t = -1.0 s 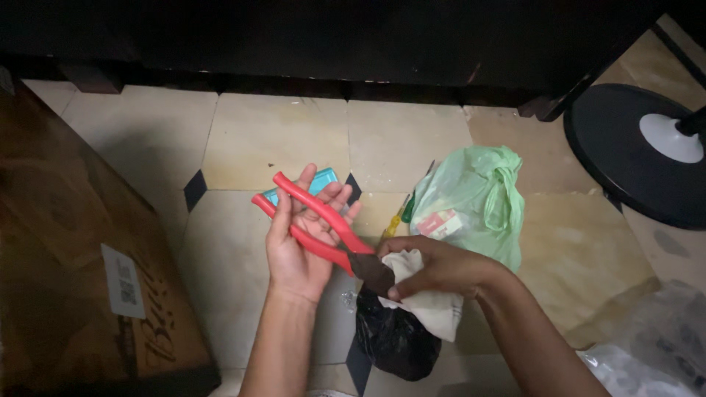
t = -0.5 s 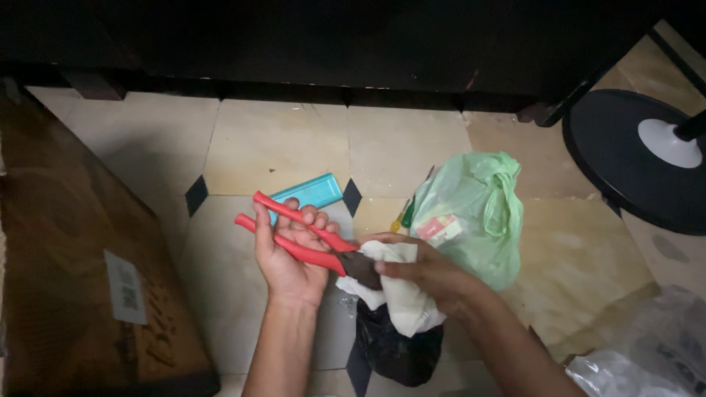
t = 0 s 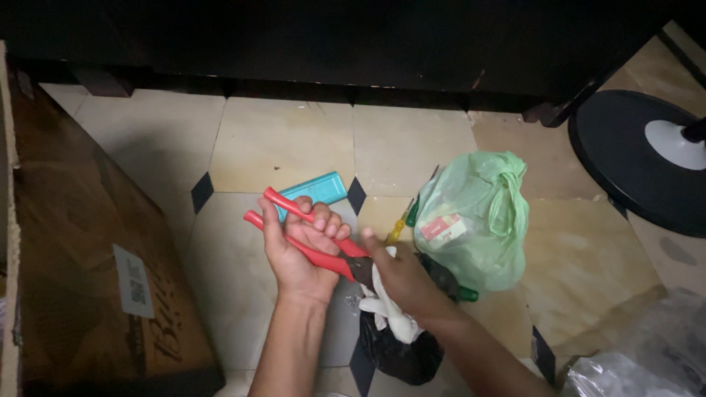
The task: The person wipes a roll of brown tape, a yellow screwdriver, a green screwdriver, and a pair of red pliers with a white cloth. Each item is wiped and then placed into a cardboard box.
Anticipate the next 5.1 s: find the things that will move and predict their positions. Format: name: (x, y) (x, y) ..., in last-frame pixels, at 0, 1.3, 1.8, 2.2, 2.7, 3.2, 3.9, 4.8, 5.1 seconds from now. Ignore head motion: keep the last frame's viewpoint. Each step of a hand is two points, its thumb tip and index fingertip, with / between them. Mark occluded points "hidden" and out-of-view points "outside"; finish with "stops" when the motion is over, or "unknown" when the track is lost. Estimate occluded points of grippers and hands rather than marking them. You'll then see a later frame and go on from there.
red-handled pliers: (325, 251) (348, 223) (340, 224) (341, 225) (343, 227) (352, 231) (363, 236) (418, 261) (385, 254)
white cloth: (388, 303) (422, 297) (421, 286) (420, 286) (417, 282) (415, 270) (432, 224) (443, 219) (442, 204)
left hand: (255, 200)/(304, 214) (316, 202)/(363, 198) (300, 205)/(348, 201) (302, 205)/(348, 200) (334, 213)/(348, 200) (331, 211)/(360, 205) (382, 254)/(371, 215) (433, 289)/(433, 277) (394, 283)/(389, 277)
right hand: (369, 234)/(368, 255) (385, 279)/(389, 247) (387, 265)/(372, 240) (387, 264)/(374, 239) (388, 242)/(374, 241) (414, 208)/(393, 236) (451, 184)/(432, 189) (454, 184)/(442, 200) (433, 195)/(433, 183)

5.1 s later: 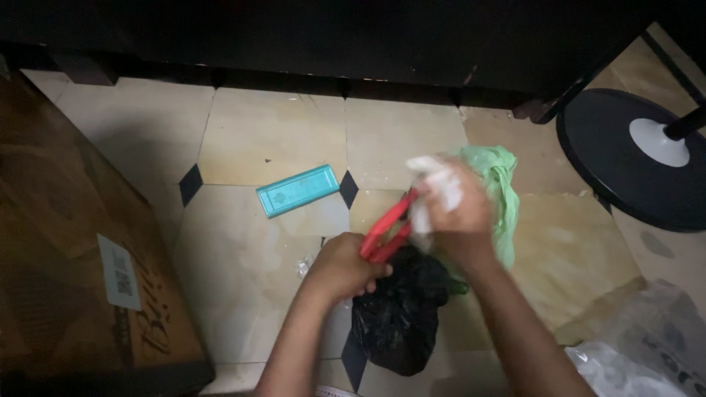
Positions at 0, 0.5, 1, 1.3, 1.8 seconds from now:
red-handled pliers: (377, 243) (380, 239) (355, 231) (361, 241) (368, 254)
white cloth: (435, 193) (427, 229) (420, 231) (467, 211) (427, 273)
left hand: (386, 271)/(381, 266) (362, 247)/(365, 244) (357, 240)/(346, 230) (353, 237)/(353, 232) (356, 247)/(364, 245)
right hand: (426, 183)/(426, 172) (408, 203)/(418, 210) (403, 206)/(411, 220) (464, 169)/(463, 194) (392, 254)/(391, 246)

